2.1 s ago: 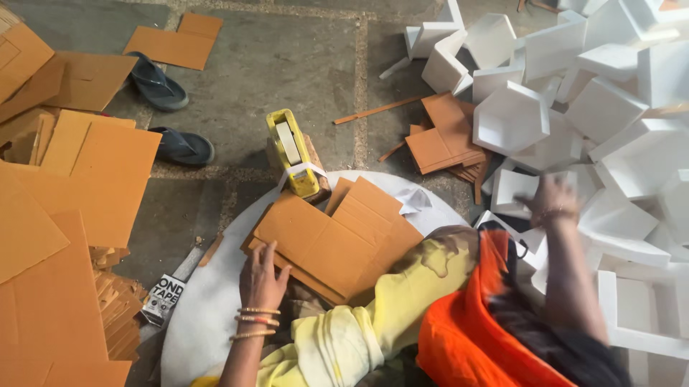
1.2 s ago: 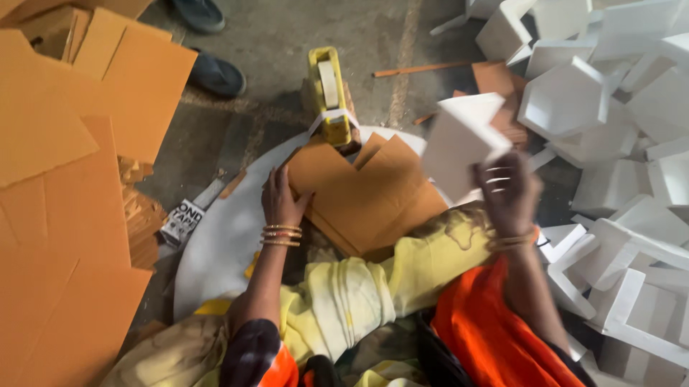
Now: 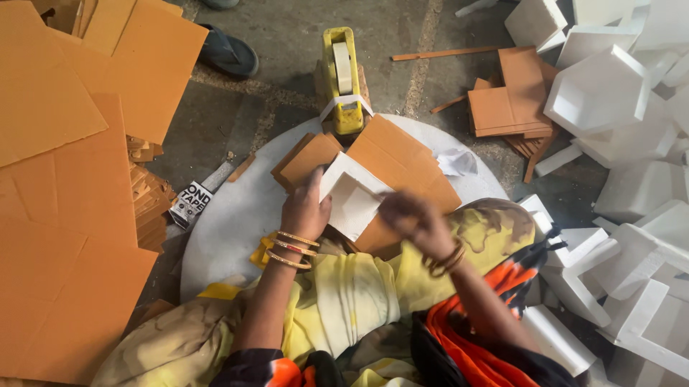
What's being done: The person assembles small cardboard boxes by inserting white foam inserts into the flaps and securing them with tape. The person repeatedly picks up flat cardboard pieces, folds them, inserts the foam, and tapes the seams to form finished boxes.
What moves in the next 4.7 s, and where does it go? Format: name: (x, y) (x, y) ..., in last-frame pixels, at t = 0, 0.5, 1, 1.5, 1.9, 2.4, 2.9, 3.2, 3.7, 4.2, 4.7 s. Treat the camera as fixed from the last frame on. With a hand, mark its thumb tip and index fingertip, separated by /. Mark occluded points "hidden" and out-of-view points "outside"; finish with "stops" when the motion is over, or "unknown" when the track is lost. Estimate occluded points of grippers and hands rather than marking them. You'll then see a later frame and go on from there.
white foam corner insert: (353, 197) (354, 194) (357, 194) (352, 195) (369, 182) (363, 186) (366, 182) (366, 184) (366, 189) (372, 187) (369, 159)
large L-shaped cardboard piece: (390, 172) (379, 162) (380, 162) (354, 156) (365, 158) (379, 161) (377, 155) (379, 156) (378, 162) hidden hidden
small notched orange cardboard piece: (514, 99) (514, 99) (514, 99) (514, 99) (514, 99) (514, 99) (514, 99) (499, 77) (475, 115) (468, 110) (388, 184)
stack of small orange cardboard pieces: (525, 131) (525, 131) (525, 131) (525, 131) (525, 131) (525, 131) (522, 119) (501, 109) (493, 124) (481, 116) (481, 116)
white foam corner insert: (596, 92) (596, 92) (596, 92) (596, 92) (596, 92) (596, 92) (596, 92) (596, 89) (579, 123) stops
left hand: (329, 197)/(320, 165) (324, 198)/(313, 153) (327, 198)/(314, 154) (332, 197)/(313, 155) (359, 180)/(339, 148) (360, 171)/(348, 145) (361, 167)/(348, 143) (361, 169)/(349, 145) (363, 172)/(353, 147) (367, 166)/(354, 141) (368, 157)/(359, 138)
right hand: (386, 216)/(380, 202) (397, 158)/(411, 135) (398, 158)/(410, 132) (364, 193)/(369, 171) (383, 169)/(386, 146) (438, 137)/(444, 118) (533, 111)/(563, 123) (503, 109)/(528, 130) (478, 154)/(510, 154) (461, 158)/(450, 108) (360, 242)/(391, 177)

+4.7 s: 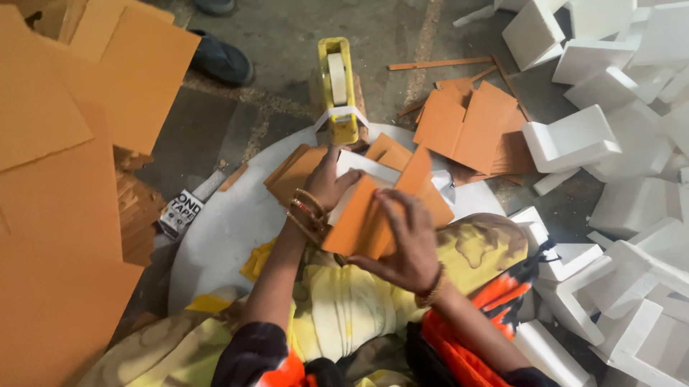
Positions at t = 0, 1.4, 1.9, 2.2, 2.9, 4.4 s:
white foam corner insert: (361, 172) (345, 166) (344, 165) stops
small notched orange cardboard piece: (377, 210) (363, 190) (355, 197) stops
left hand: (360, 170)/(351, 150) (346, 170)/(322, 152) (343, 171)/(319, 155) (344, 170)/(318, 150) (344, 162)/(320, 150) (342, 169)/(320, 157)
right hand: (350, 260)/(382, 196) (326, 230)/(330, 186) (372, 111)/(370, 113) (344, 104)/(343, 108) (361, 164)/(364, 174) (353, 139)/(356, 103)

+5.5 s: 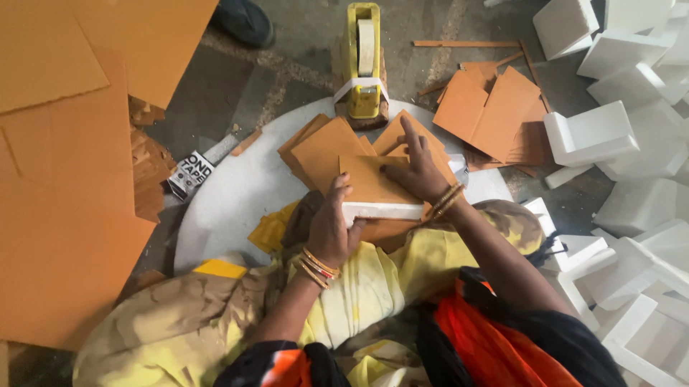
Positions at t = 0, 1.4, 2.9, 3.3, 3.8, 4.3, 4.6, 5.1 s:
white foam corner insert: (379, 211) (343, 151) (347, 147) (353, 130) (357, 133) (356, 137) (355, 139) (358, 157)
large L-shaped cardboard piece: (375, 181) (336, 133) hidden hidden hidden hidden hidden hidden
small notched orange cardboard piece: (385, 228) (346, 182) (356, 183) (361, 177) (361, 178) (358, 178) (360, 179) (357, 190)
left hand: (362, 215)/(346, 184) (334, 160)/(317, 142) (348, 157)/(339, 133) (352, 140)/(344, 122) (355, 147)/(349, 127) (350, 152)/(347, 120) (352, 153)/(349, 129) (350, 168)/(350, 142)
right hand: (386, 172)/(405, 118) (369, 164)/(381, 136) (367, 76)/(369, 86) (377, 158)/(375, 159) (371, 154)/(388, 156) (394, 123)/(404, 94) (368, 105)/(377, 80) (370, 131)/(379, 94)

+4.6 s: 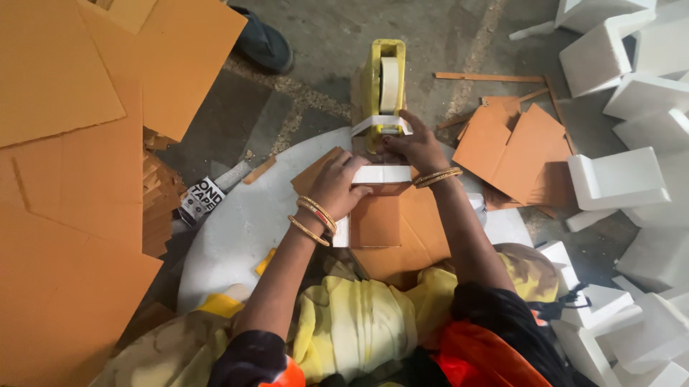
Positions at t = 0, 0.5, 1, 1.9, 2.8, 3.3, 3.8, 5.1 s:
white foam corner insert: (375, 176) (377, 197) (382, 253) (366, 192) (380, 171) (381, 168) (381, 172) (383, 248)
left hand: (370, 191)/(368, 166) (368, 207)/(370, 182) (355, 259)/(373, 237) (374, 203)/(354, 163) (375, 183)/(365, 162) (377, 181)/(365, 161) (373, 189)/(365, 167) (360, 258)/(373, 236)
right hand: (388, 139)/(399, 111) (389, 165)/(399, 126) (392, 193)/(404, 158) (386, 203)/(380, 175) (402, 187)/(402, 189) (390, 183)/(408, 185) (412, 159)/(418, 125) (393, 191)/(398, 167)

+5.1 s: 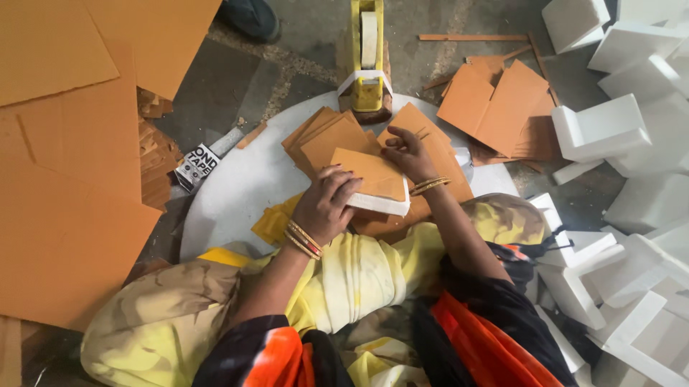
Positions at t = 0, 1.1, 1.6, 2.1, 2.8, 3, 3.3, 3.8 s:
white foam corner insert: (374, 202) (350, 156) (334, 192) (330, 189) (350, 164) (350, 166) (352, 165) (348, 150)
large L-shaped cardboard piece: (369, 175) (346, 138) (371, 174) (369, 177) (386, 149) stops
left hand: (350, 206)/(359, 181) (332, 169)/(317, 146) (341, 166)/(331, 147) (340, 160)/(335, 149) (363, 126)/(357, 118) (362, 126)/(356, 119) (364, 124)/(358, 119) (374, 129)/(356, 117)
right hand: (382, 151)/(387, 129) (374, 188)/(379, 159) (361, 227)/(348, 186) (380, 73)/(376, 82) (375, 164)/(373, 135) (388, 143)/(377, 141) (388, 138)/(382, 142) (388, 144)/(379, 146)

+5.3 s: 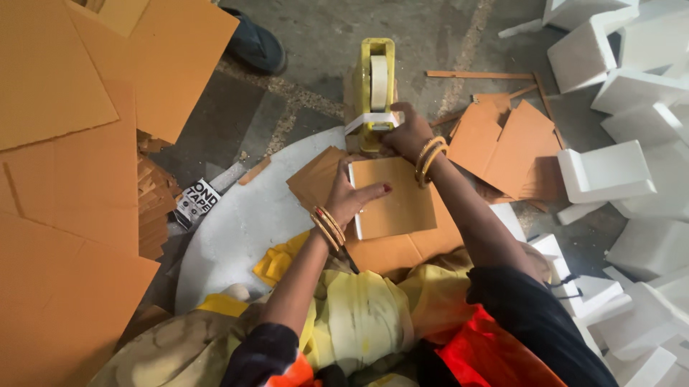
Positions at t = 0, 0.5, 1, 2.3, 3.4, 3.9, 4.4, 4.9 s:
white foam corner insert: (355, 204) (354, 231) (352, 225) (366, 224) hidden hidden hidden hidden
large L-shaped cardboard piece: (394, 198) (395, 234) (394, 233) (403, 233) hidden hidden hidden hidden
large L-shaped cardboard piece: (415, 242) (415, 242) (415, 242) (415, 242) (415, 242) (415, 242) (418, 252) (394, 251)
left hand: (386, 187)/(365, 162) (387, 253)/(372, 211) (388, 272)/(372, 234) (398, 284)/(352, 212) (323, 257)/(321, 228) (333, 218)/(329, 189) (345, 206)/(325, 174) (313, 185)/(292, 182)
right hand: (384, 140)/(394, 107) (387, 183)/(385, 139) (396, 193)/(407, 143) (413, 186)/(409, 181) unknown

